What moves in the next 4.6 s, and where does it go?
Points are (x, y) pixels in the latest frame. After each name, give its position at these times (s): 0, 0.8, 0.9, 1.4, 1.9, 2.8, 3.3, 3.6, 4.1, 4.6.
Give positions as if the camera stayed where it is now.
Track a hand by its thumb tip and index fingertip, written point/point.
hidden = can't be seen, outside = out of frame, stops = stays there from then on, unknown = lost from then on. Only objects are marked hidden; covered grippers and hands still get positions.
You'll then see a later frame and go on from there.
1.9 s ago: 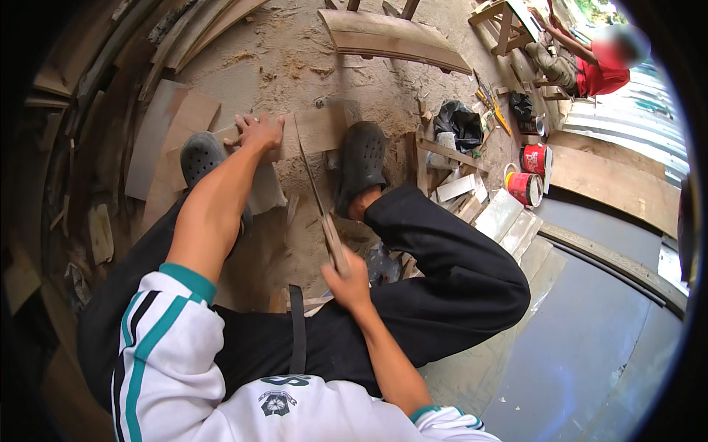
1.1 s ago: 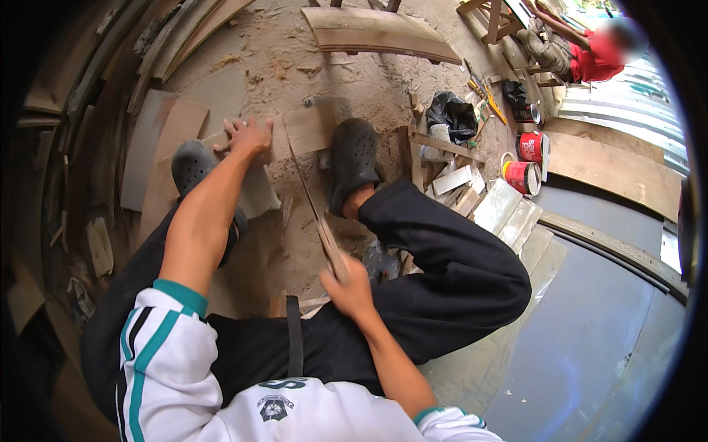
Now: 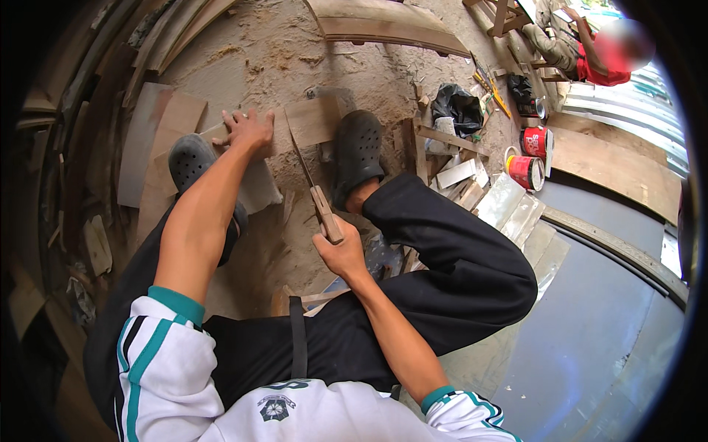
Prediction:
hand saw with wooden handle: (312, 188) (309, 188) (308, 189) (306, 171) (330, 211) (335, 228) (321, 199) (323, 230) (319, 205) (317, 182)
left hand: (272, 114)/(251, 111) (266, 113)/(245, 110) (266, 114)/(243, 107) (269, 153)/(259, 111) stops
right hand: (322, 240)/(329, 242) (314, 238)/(319, 237) (312, 236)/(317, 234) (305, 213)/(312, 213) (341, 258)/(346, 262) (347, 273)/(346, 269) (330, 242)/(334, 242) (336, 275)/(335, 267) (328, 248)/(329, 244) (328, 230)/(331, 229)

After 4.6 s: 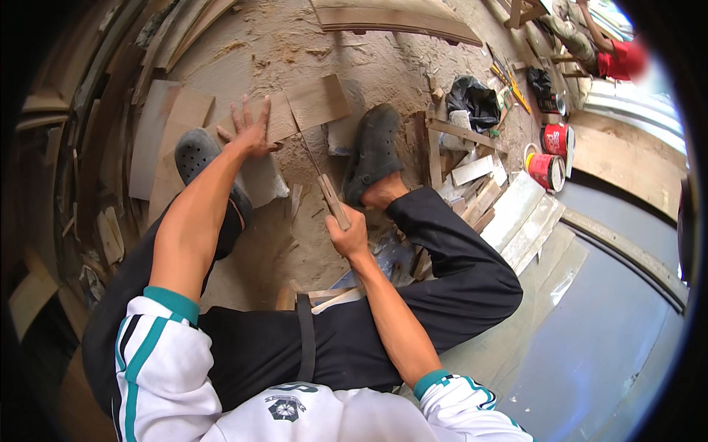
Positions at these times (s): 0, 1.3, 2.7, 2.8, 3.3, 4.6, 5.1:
hand saw with wooden handle: (320, 176) (314, 166) (320, 190) (330, 215) (324, 194) (318, 175) (317, 177)
right hand: (331, 226)/(334, 225) (325, 209)/(331, 212) (336, 241)/(341, 242) (342, 259)/(346, 259) (335, 241)/(339, 241) (329, 223)/(334, 224) (330, 225)/(334, 227)

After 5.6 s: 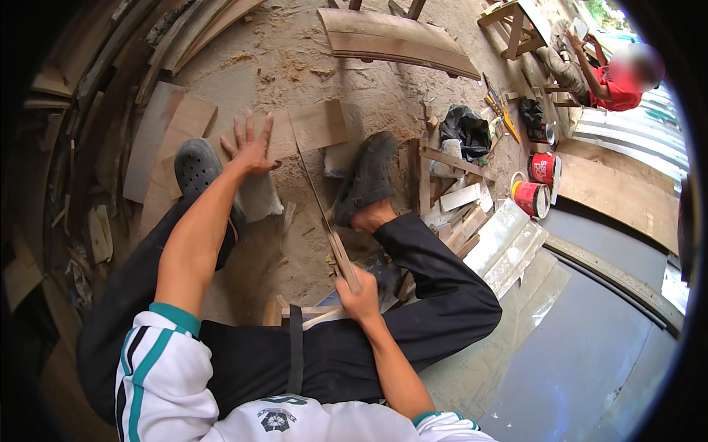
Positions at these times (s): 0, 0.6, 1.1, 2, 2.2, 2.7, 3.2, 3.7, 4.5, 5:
hand saw with wooden handle: (329, 227) (329, 215) (320, 192) (322, 195) (335, 243) (327, 223) (320, 198) (325, 209) (329, 208) (331, 227)
right hand: (337, 274)/(339, 273) (337, 261)/(340, 261) (329, 240)/(332, 242) (329, 239)/(333, 242) (343, 288)/(347, 288) (335, 271)/(338, 271) (326, 244)/(331, 245) (331, 254)/(335, 254) (339, 251)/(343, 253) (338, 278)/(341, 277)

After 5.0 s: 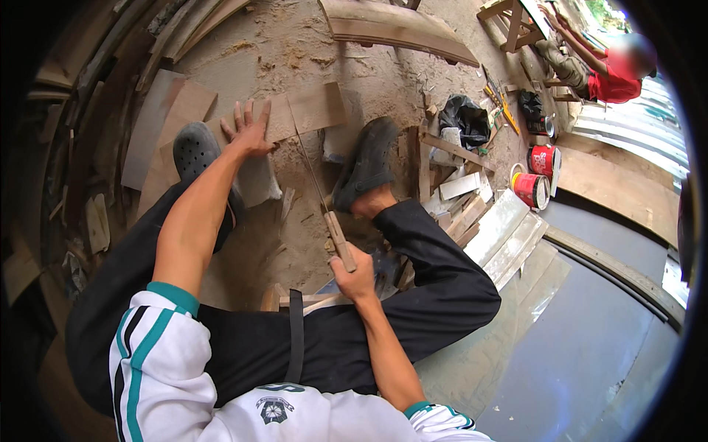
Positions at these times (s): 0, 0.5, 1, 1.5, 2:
hand saw with wooden handle: (326, 210) (329, 219) (330, 224) (322, 199) (358, 223)
right hand: (334, 262)/(337, 261) (338, 266)/(338, 260) (339, 270)/(339, 265) (328, 243)/(331, 243) (368, 275)/(373, 275)

